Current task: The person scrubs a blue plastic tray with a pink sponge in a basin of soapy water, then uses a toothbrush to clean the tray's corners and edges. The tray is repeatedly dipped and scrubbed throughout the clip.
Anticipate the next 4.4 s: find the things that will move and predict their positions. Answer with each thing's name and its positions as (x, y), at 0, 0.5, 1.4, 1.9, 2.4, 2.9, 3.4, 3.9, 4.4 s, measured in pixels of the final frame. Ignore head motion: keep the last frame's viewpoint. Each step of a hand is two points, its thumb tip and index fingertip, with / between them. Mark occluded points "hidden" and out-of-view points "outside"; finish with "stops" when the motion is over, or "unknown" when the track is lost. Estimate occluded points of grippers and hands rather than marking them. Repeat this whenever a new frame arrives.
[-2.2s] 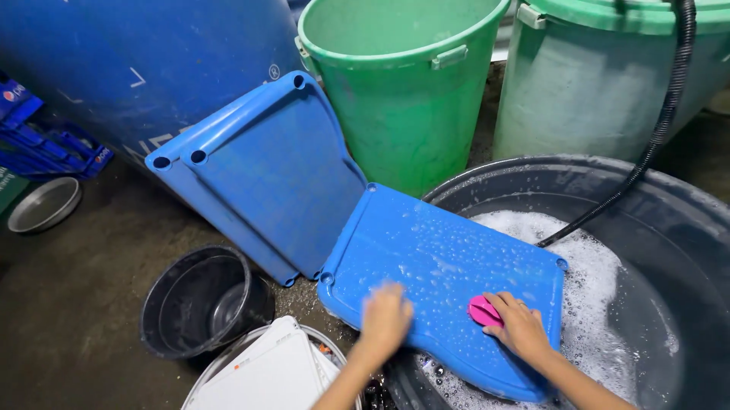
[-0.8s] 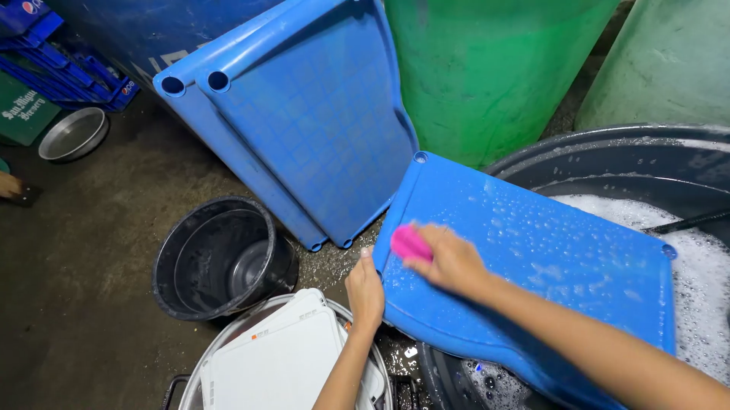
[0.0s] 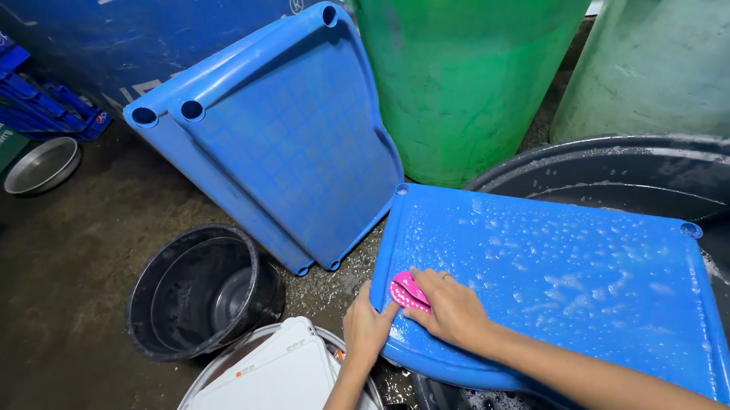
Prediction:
blue plastic tray: (547, 296) (538, 299) (535, 294) (531, 298) (542, 299) (536, 294) (529, 294) (520, 292) (516, 298)
pink scrub brush: (412, 293) (419, 260) (416, 227) (459, 242) (409, 305) (417, 338) (479, 358) (513, 356) (560, 282)
left hand: (398, 300)/(374, 280) (402, 303)/(379, 283) (403, 302)/(383, 285) (404, 302)/(388, 284) (359, 288)/(382, 282) (359, 289)/(382, 282) (356, 289)/(376, 284) (359, 287)/(370, 281) (405, 308)/(369, 269)
right hand: (405, 308)/(411, 269) (409, 271)/(424, 239) (410, 233)/(433, 210) (451, 262)/(466, 241) (411, 327)/(420, 285) (418, 366)/(403, 312) (486, 387)/(451, 334) (523, 388)/(487, 333) (537, 294)/(551, 263)

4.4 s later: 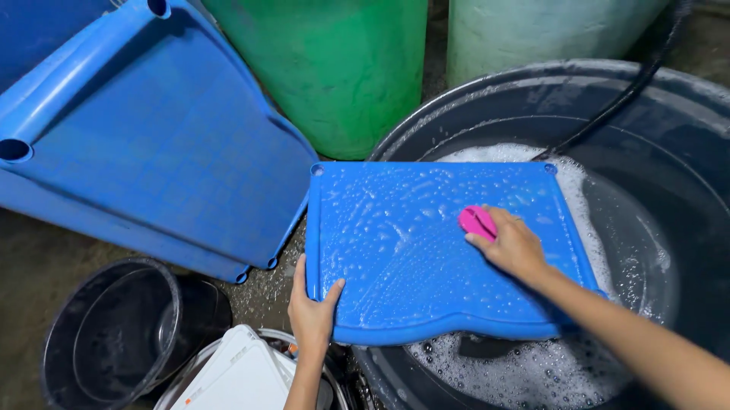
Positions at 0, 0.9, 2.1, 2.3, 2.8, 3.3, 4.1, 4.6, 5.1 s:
blue plastic tray: (443, 248) (433, 228) (547, 381) (572, 350) (595, 317) (561, 294) (578, 311) (563, 319) (603, 394)
pink scrub brush: (479, 224) (446, 244) (380, 398) (616, 74) outside (715, 77) (558, 160) (580, 92) outside
left hand: (342, 283)/(301, 255) (330, 251)/(307, 223) (460, 356)/(425, 281) (435, 391)/(407, 293) (456, 368)/(423, 276) (431, 353)/(403, 274) (444, 390)/(413, 296) (428, 393)/(400, 303) outside/(366, 297)
right hand: (461, 240)/(470, 209) (428, 240)/(440, 211) outside/(403, 294) (523, 159)/(626, 21) (628, 74)/outside (644, 155)/outside (538, 239)/(592, 132) (549, 165)/(616, 50) outside/(706, 15)

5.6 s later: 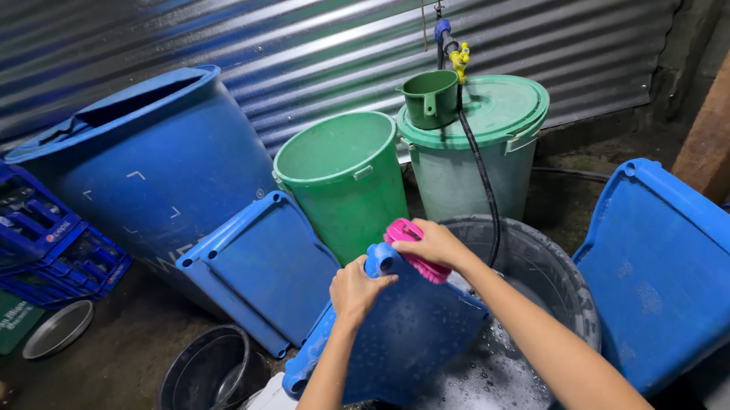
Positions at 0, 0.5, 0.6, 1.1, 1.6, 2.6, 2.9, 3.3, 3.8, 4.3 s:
blue plastic tray: (390, 333) (381, 341) (385, 346) (379, 341) (379, 332) (380, 325) (377, 322) (367, 322) (373, 320) (379, 320)
pink scrub brush: (417, 251) (382, 274) (348, 278) (323, 292) (333, 296) (341, 294) (343, 288) (359, 275) (343, 288) (341, 285)
left hand: (397, 279)/(372, 271) (368, 301)/(345, 298) (359, 304)/(341, 295) (333, 312)/(308, 279) (337, 311)/(329, 286) (339, 317)/(333, 295) (334, 321)/(330, 292) (334, 325)/(331, 296) (338, 314)/(321, 282) (336, 321)/(325, 294)
right hand: (386, 245)/(395, 235) (362, 269)/(370, 254) (341, 280)/(356, 260) (314, 298)/(331, 277) (326, 294)/(346, 266) (333, 299)/(354, 272) (335, 290)/(353, 265) (343, 275)/(356, 258) (331, 286)/(348, 264) (326, 288)/(341, 268)

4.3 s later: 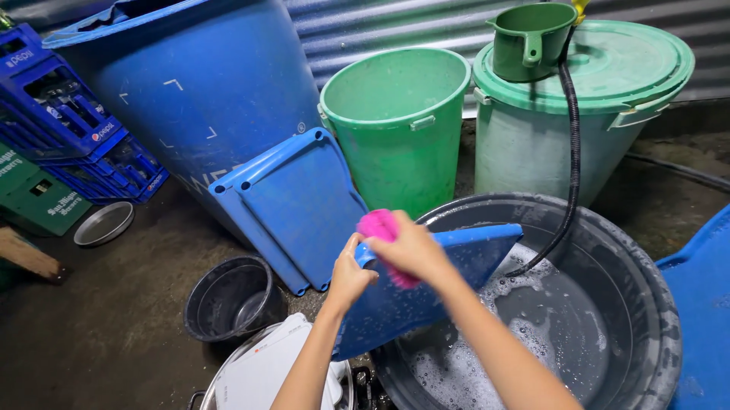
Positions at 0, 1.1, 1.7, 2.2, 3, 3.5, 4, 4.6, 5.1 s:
blue plastic tray: (420, 287) (413, 286) (419, 282) (431, 294) (417, 299) (416, 295) (418, 289) (494, 289) (492, 276)
pink scrub brush: (387, 243) (461, 242) (438, 232) (496, 236) (539, 266) (535, 272) (551, 266) (557, 192) (567, 184)
left hand: (372, 277)/(365, 246) (362, 276)/(361, 254) (371, 288)/(367, 264) (361, 303)/(348, 277) (445, 295)/(443, 279) (452, 292)/(455, 277) (445, 285)/(443, 267) (472, 274)/(456, 256) (450, 307)/(440, 289)
right hand: (371, 243)/(389, 222) (448, 227)/(466, 222) (423, 230)/(436, 210) (479, 230)/(492, 213) (524, 259)/(547, 247) (522, 262)/(545, 258) (535, 252)/(556, 248) (539, 198)/(578, 172) (550, 159)/(550, 163)

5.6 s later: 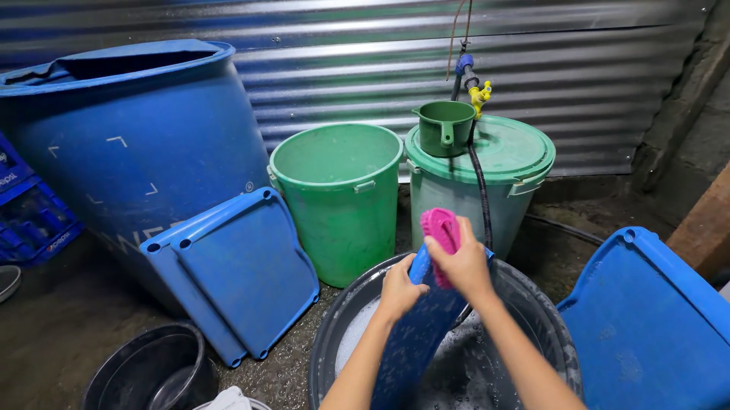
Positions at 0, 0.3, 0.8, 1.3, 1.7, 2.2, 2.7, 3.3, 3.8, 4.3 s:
blue plastic tray: (422, 325) (413, 334) (410, 316) (403, 322) (414, 325) (432, 310) (415, 317) (385, 316) (391, 319) (392, 319)
pink scrub brush: (441, 243) (447, 251) (457, 249) (424, 253) (455, 251) (453, 229) (356, 266) (330, 282) (359, 265) (343, 298)
left hand: (430, 291)/(421, 258) (430, 292)/(428, 268) (426, 292)/(424, 268) (432, 286)/(427, 271) (419, 304)/(416, 283) (424, 269)/(402, 225) (372, 292)/(360, 268) (339, 330)/(323, 302) (349, 336)/(333, 306) (347, 330)/(339, 308)
right hand: (434, 240)/(450, 222) (439, 245)/(464, 226) (435, 246)/(461, 233) (426, 250)/(448, 230) (440, 236)/(446, 228) (423, 218)/(448, 209) (351, 276)/(374, 253) (326, 293)/(343, 272) (352, 279)/(371, 256) (336, 303)/(351, 267)

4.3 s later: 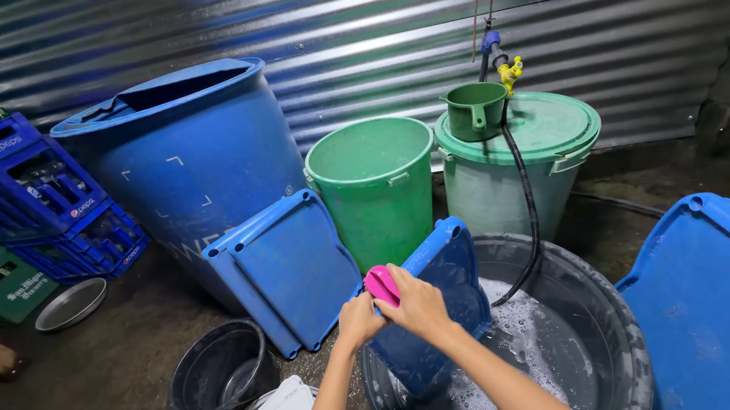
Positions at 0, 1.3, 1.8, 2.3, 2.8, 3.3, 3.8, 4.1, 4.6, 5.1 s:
blue plastic tray: (433, 307) (425, 303) (423, 306) (410, 289) (411, 290) (418, 291) (417, 302) (413, 313) (408, 323) (402, 324)
pink scrub brush: (384, 287) (403, 279) (408, 256) (392, 238) (410, 215) (428, 208) (447, 218) (438, 231) (410, 239) (418, 239)
left hand: (391, 319)/(381, 298) (389, 287)/(391, 293) (379, 283)/(383, 277) (361, 273)/(362, 267) (377, 294)/(360, 281) (398, 300)/(383, 276) (383, 326)/(367, 297) (409, 291)/(393, 270) (405, 276)/(392, 266) (406, 276)/(392, 266)
right hand: (379, 292)/(390, 258) (399, 294)/(404, 260) (400, 270)/(404, 242) (387, 249)/(392, 225) (396, 230)/(408, 211) (411, 214)/(433, 201) (435, 213)/(436, 213) (420, 230)/(422, 216) (408, 253)/(420, 227) (410, 250)/(421, 222)

